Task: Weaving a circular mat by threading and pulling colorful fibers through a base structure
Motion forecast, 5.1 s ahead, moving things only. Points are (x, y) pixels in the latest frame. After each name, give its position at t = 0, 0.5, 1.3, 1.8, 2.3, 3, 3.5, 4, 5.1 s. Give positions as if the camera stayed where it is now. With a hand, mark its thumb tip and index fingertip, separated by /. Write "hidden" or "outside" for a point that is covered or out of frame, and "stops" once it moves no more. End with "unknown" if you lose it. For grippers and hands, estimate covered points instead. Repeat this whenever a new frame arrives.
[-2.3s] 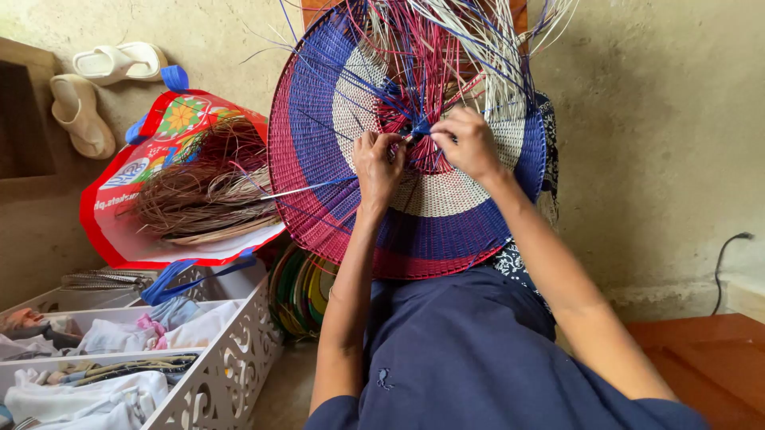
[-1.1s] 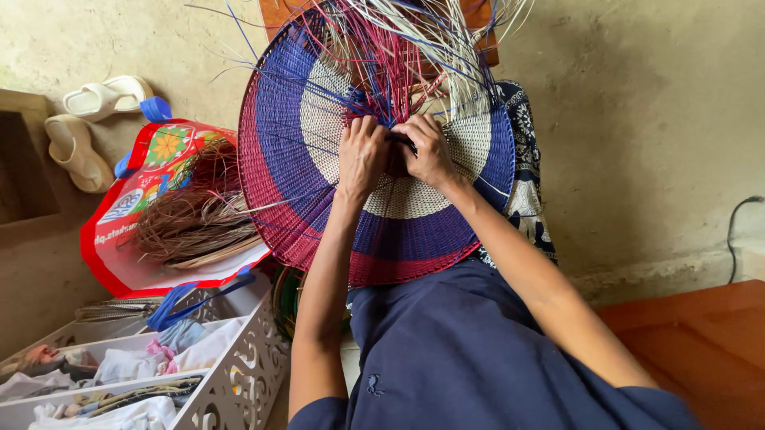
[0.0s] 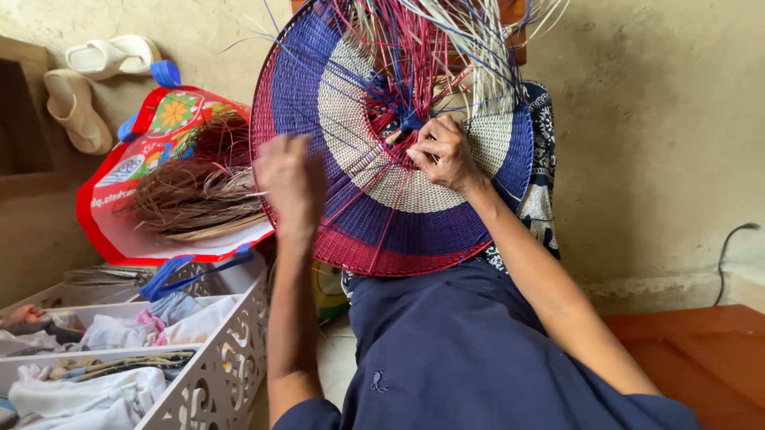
left hand: (319, 154)/(310, 142) (396, 140)/(378, 134) (404, 141)/(396, 137) (406, 143)/(397, 137) (406, 142)/(398, 135) (407, 143)/(402, 134) (407, 144)/(402, 133) (401, 139)/(399, 130) (414, 141)/(411, 140)
right hand: (407, 148)/(414, 152) (403, 120)/(398, 117) (414, 129)/(416, 125) (414, 129)/(413, 126) (407, 129)/(412, 127) (409, 130)/(410, 117) (413, 132)/(416, 130) (462, 96)/(481, 74) (424, 128)/(420, 118)

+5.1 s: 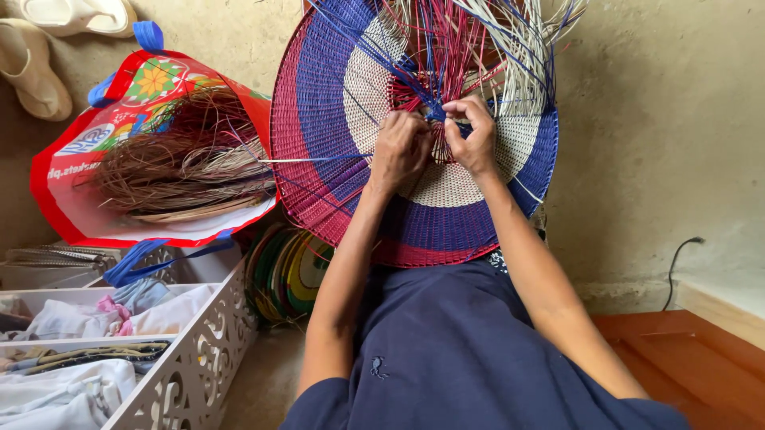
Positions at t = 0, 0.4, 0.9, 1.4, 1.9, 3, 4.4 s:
round striped woven mat: (414, 129) (408, 127) (396, 134) (411, 135) (416, 129) (420, 126) (408, 127)
bunch of blue weaving fibers: (435, 111) (432, 110) (417, 116) (436, 116) (441, 117) (428, 113) (436, 108)
left hand: (431, 131)/(428, 130) (436, 154)/(427, 157) (428, 174)/(426, 176) (421, 112)/(393, 84) (430, 112)/(427, 113) (216, 171)/(211, 169) (428, 108)/(418, 117)
right hand: (444, 119)/(441, 109) (441, 118)/(438, 116) (420, 127)/(424, 118) (455, 123)/(460, 109) (427, 166)/(435, 169) (414, 176)/(412, 172) (436, 137)/(433, 130)

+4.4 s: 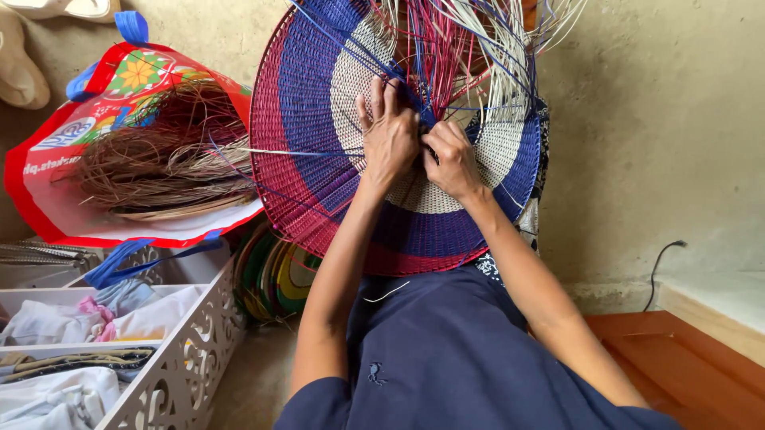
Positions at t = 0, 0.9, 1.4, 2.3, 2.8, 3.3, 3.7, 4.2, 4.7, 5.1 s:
left hand: (417, 116)/(407, 124) (419, 136)/(411, 127) (418, 138)/(411, 128) (417, 136)/(411, 128) (416, 133)/(409, 125) (419, 132)/(414, 124) (419, 134)/(413, 128) (419, 132)/(417, 123) (421, 124)/(413, 123) (416, 124)/(415, 122)
right hand: (424, 145)/(422, 138) (422, 121)/(421, 118) (427, 123)/(428, 121) (431, 128)/(435, 124) (425, 128)/(433, 130) (445, 124)/(435, 111) (432, 126)/(431, 123) (425, 128)/(427, 125) stops

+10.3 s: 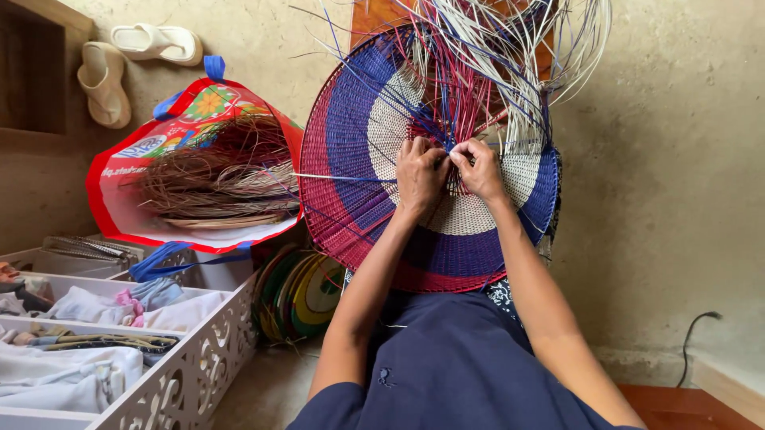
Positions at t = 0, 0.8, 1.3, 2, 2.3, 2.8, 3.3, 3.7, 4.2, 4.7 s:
round striped woven mat: (430, 162) (429, 159) (435, 160) (446, 163) (442, 166) (443, 159) (436, 162) stops
bunch of blue weaving fibers: (448, 146) (447, 149) (459, 155) (475, 165) (468, 164) (459, 155) (459, 154) (455, 148) stops
left hand: (448, 159)/(442, 156) (436, 165)/(436, 156) (449, 143)/(449, 151) (494, 143)/(489, 141) (458, 149)/(458, 152) (363, 175)/(360, 169) (396, 158)/(399, 157) (449, 161)/(438, 158) (449, 166)/(440, 161) (451, 167)/(442, 162)
right hand: (450, 153)/(451, 154) (452, 161)/(454, 161) (405, 206)/(397, 197) (443, 223)/(444, 224) (441, 221)/(442, 221) (438, 215)/(443, 215) (471, 160)/(467, 156) (464, 152)/(456, 147) (457, 139)/(458, 135) (459, 147)/(460, 146)

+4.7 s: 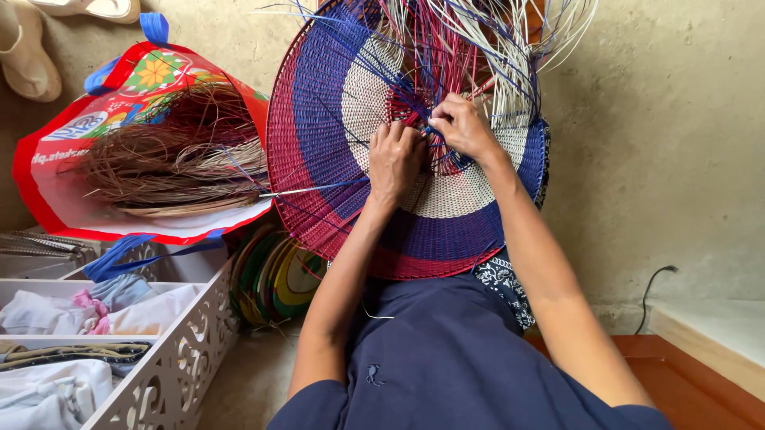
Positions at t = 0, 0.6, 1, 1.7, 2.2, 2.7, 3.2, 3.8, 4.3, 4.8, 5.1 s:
bunch of blue weaving fibers: (427, 123) (427, 125) (431, 127) (432, 128) (437, 128) (439, 132) (434, 125) (431, 128) (439, 132) (436, 132) (428, 124)
left hand: (423, 145)/(414, 141) (422, 146)/(413, 141) (422, 147)/(413, 141) (424, 144)/(422, 136) (430, 134)/(429, 136) (431, 143)/(426, 138) (434, 168)/(432, 158) (422, 153)/(414, 155) (422, 148)/(416, 136) (417, 137)/(417, 133) (418, 146)/(416, 140)
right hand: (431, 122)/(432, 121) (435, 129)/(436, 129) (441, 125)/(440, 126) (442, 130)/(443, 132) (447, 133)/(451, 134) (450, 129)/(451, 122) (434, 149)/(431, 142) (428, 149)/(432, 143) (451, 152)/(455, 155) (466, 131)/(468, 115) (427, 140)/(431, 136)

